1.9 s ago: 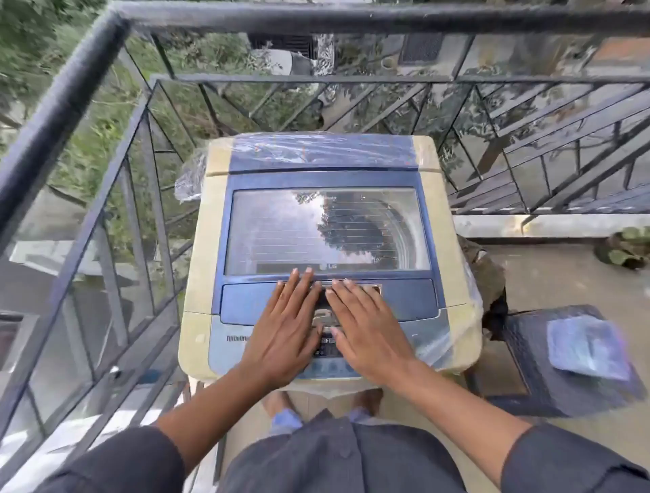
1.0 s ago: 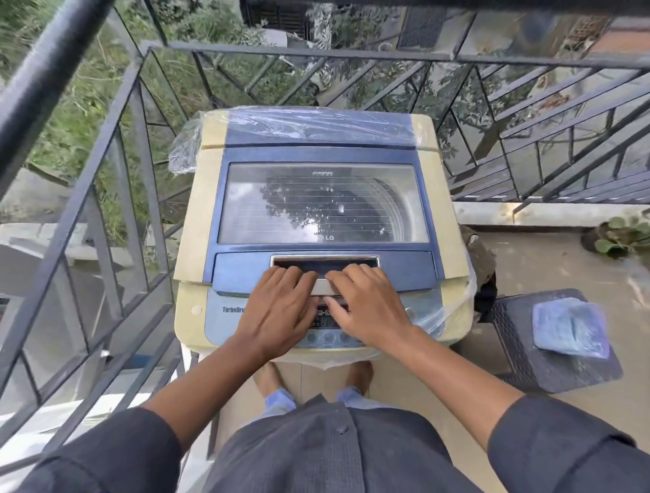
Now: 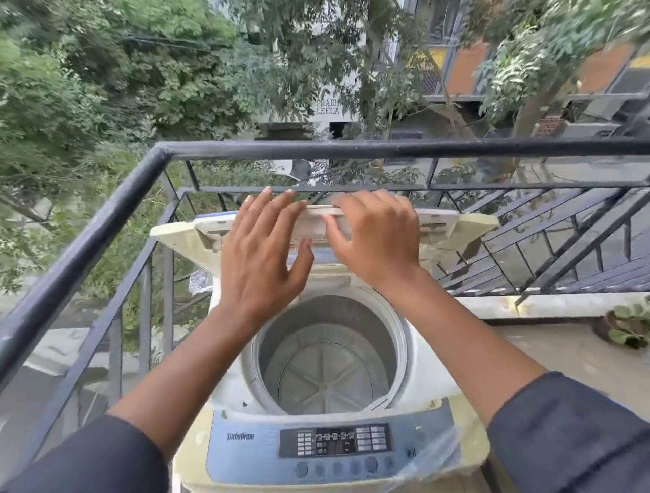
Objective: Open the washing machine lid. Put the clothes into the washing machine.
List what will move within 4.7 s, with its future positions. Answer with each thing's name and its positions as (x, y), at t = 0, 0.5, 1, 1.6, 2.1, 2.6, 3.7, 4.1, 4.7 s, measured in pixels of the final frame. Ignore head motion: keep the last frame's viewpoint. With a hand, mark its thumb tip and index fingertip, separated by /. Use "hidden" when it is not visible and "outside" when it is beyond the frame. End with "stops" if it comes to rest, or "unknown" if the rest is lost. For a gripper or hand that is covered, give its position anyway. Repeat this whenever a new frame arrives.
washing machine lid with glass window: (323, 236) (320, 222) (322, 219) (315, 221) stops
olive-brown patterned shorts: (485, 358) (485, 358) (485, 358) (485, 358) (485, 358) (485, 358) (485, 358) (463, 344) (504, 307)
left hand: (305, 238)/(300, 206) (313, 233)/(299, 170) (317, 216)/(302, 153) (321, 221)/(304, 158) (346, 228)/(340, 169) (423, 288)/(429, 255) (490, 326)/(476, 317) (485, 328)/(469, 321) (521, 307)/(501, 267)
right hand: (331, 216)/(338, 207) (329, 183)/(333, 158) (331, 206)/(336, 154) (331, 199)/(337, 158) (353, 211)/(366, 171) (462, 292)/(478, 267) (487, 357)/(493, 342) (486, 343)/(479, 343) (560, 272)/(553, 261)

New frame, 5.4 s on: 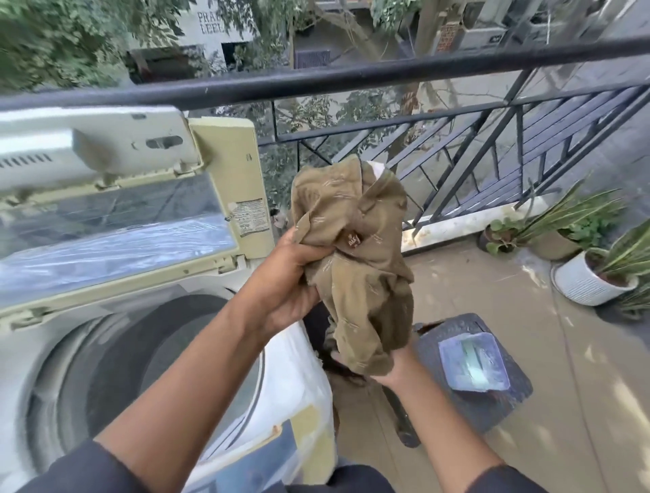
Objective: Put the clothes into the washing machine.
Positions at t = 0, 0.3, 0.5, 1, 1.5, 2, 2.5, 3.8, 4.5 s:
olive-brown patterned shorts: (355, 259) (320, 285) (267, 312) (140, 353) (207, 409) stops
dark purple-black garment: (319, 330) (319, 330) (319, 330) (319, 330) (319, 330) (319, 330) (319, 330) (350, 287) (329, 260)
left hand: (338, 252)/(350, 217) (261, 280)/(271, 246) (194, 303)/(210, 273) (65, 406)/(78, 354) (116, 441)/(127, 413) (189, 366)/(209, 346) (340, 293)/(349, 284) (356, 314)/(339, 278) (350, 252)/(356, 238)
right hand: (376, 331)/(366, 318) (380, 294)/(360, 286) (316, 307)/(310, 281) (107, 398)/(118, 339) (140, 429)/(152, 424) (236, 359)/(227, 345) (374, 308)/(369, 296) (361, 285)/(365, 284) (377, 327)/(392, 285)

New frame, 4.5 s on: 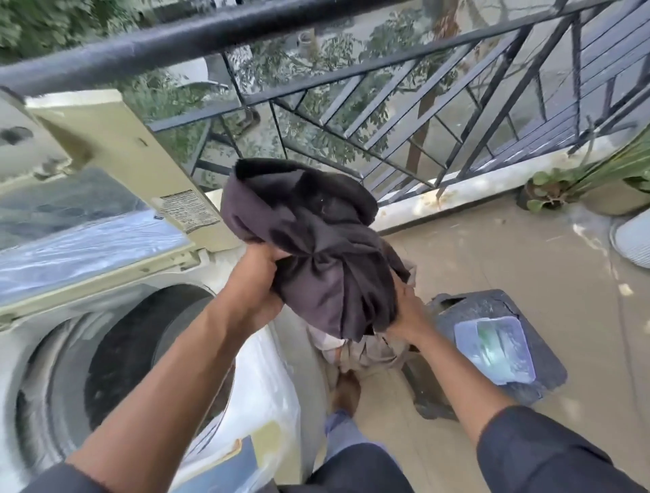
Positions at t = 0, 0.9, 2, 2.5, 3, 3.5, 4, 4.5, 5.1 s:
dark purple-black garment: (315, 244) (226, 259) (165, 352) (195, 361) stops
large beige cloth: (371, 348) (371, 348) (371, 348) (371, 348) (371, 348) (371, 348) (371, 348) (358, 288) (367, 262)
left hand: (305, 251)/(317, 230) (221, 337)/(211, 309) (74, 407)/(84, 381) (74, 353)/(75, 342) (93, 365)/(103, 346) (208, 315)/(221, 305) (330, 288)/(336, 281) (352, 307)/(350, 299) (350, 307)/(338, 279)
right hand: (368, 320)/(388, 270) (188, 336)/(151, 265) (130, 343)/(127, 352) (151, 333)/(146, 333) (155, 346)/(154, 333) (276, 325)/(269, 314) (370, 300)/(367, 291) (365, 293)/(371, 294) (347, 279)/(352, 282)

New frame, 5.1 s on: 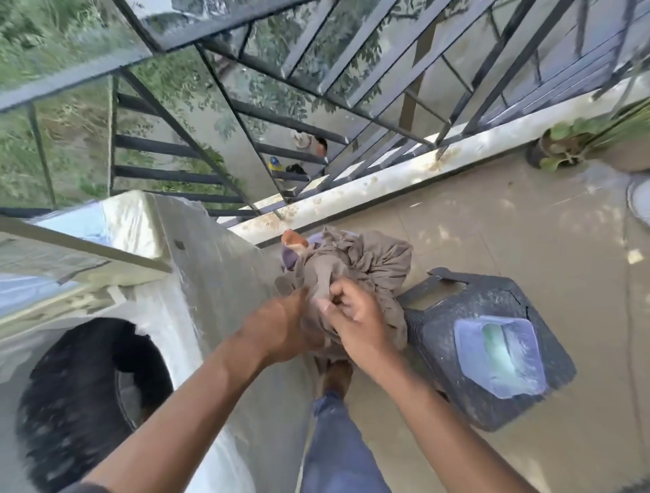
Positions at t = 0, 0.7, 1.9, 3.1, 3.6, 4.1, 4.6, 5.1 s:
large beige cloth: (347, 280) (324, 365) (265, 425) (234, 359) (264, 483) (233, 308) (240, 325) (255, 467)
left hand: (327, 336)/(314, 295) (266, 379)/(291, 377) (124, 317)/(107, 375) (42, 340)/(111, 357) (287, 468)/(263, 327) (57, 425)/(45, 378) (136, 342)/(131, 325) (285, 401)/(268, 377)
right hand: (322, 302)/(328, 306) (377, 337)/(364, 310) (377, 331)/(400, 369) (394, 316)/(387, 335) (142, 390)/(146, 405) (377, 336)/(361, 272) (420, 300)/(388, 288) (277, 430)/(146, 445)

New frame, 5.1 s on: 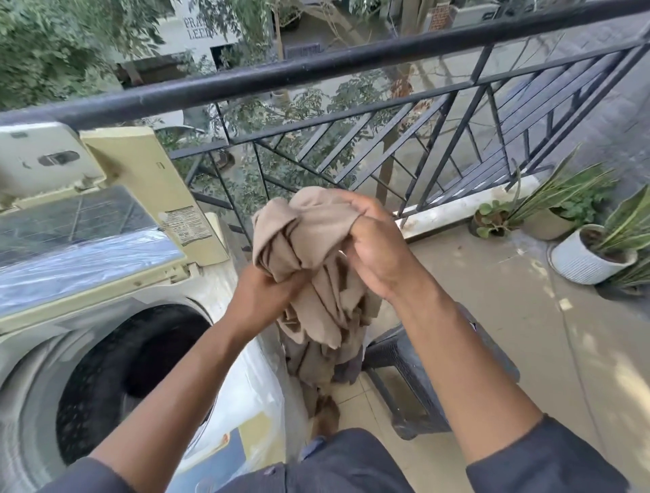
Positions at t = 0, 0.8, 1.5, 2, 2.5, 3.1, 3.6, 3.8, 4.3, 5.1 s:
large beige cloth: (315, 264) (276, 257) (297, 266) (312, 264) (299, 227) (285, 219) (312, 229) (304, 236) (309, 267) (290, 251)
left hand: (319, 266)/(313, 253) (252, 252)/(247, 224) (270, 236)/(269, 224) (329, 267)/(300, 216) (265, 199)/(255, 186) (234, 186)/(223, 179) (249, 218)/(237, 200) (233, 207)/(221, 189) (272, 253)/(273, 225) (263, 213)/(243, 195)
right hand: (329, 229)/(302, 210) (351, 306)/(339, 276) (390, 272)/(387, 282) (317, 209)/(314, 226) (346, 238)/(356, 216) (387, 263)/(386, 266) (448, 86)/(424, 93) (385, 176)/(396, 181) (319, 196)/(313, 214) (347, 268)/(339, 269)

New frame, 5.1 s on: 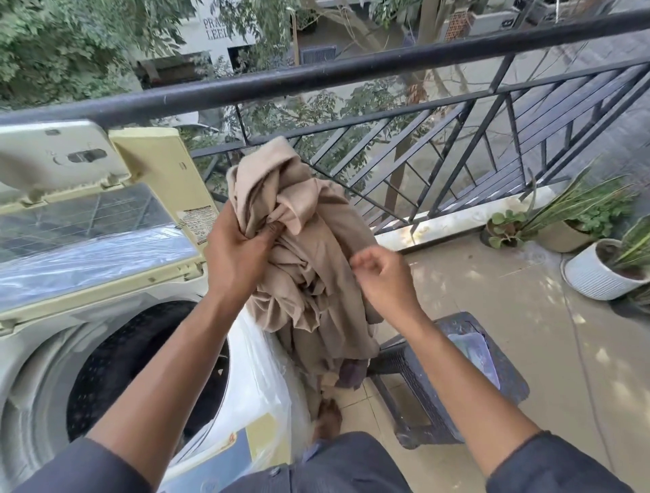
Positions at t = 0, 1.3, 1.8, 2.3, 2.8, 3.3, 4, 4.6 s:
large beige cloth: (305, 254) (304, 247) (315, 259) (301, 211) (304, 238) (321, 243) (307, 238) (310, 226)
left hand: (280, 216)/(262, 197) (259, 207)/(249, 192) (321, 239)/(285, 191) (288, 173)/(253, 144) (286, 204)/(254, 171) (291, 222)/(260, 191) (283, 212)/(265, 177) (267, 193)/(245, 165)
right hand: (360, 273)/(352, 274) (379, 165)/(382, 210) (314, 216)/(309, 217) (335, 335)/(351, 288) (393, 276)/(379, 272) (391, 186)/(369, 178) (360, 287)/(368, 270) (401, 269)/(404, 260)

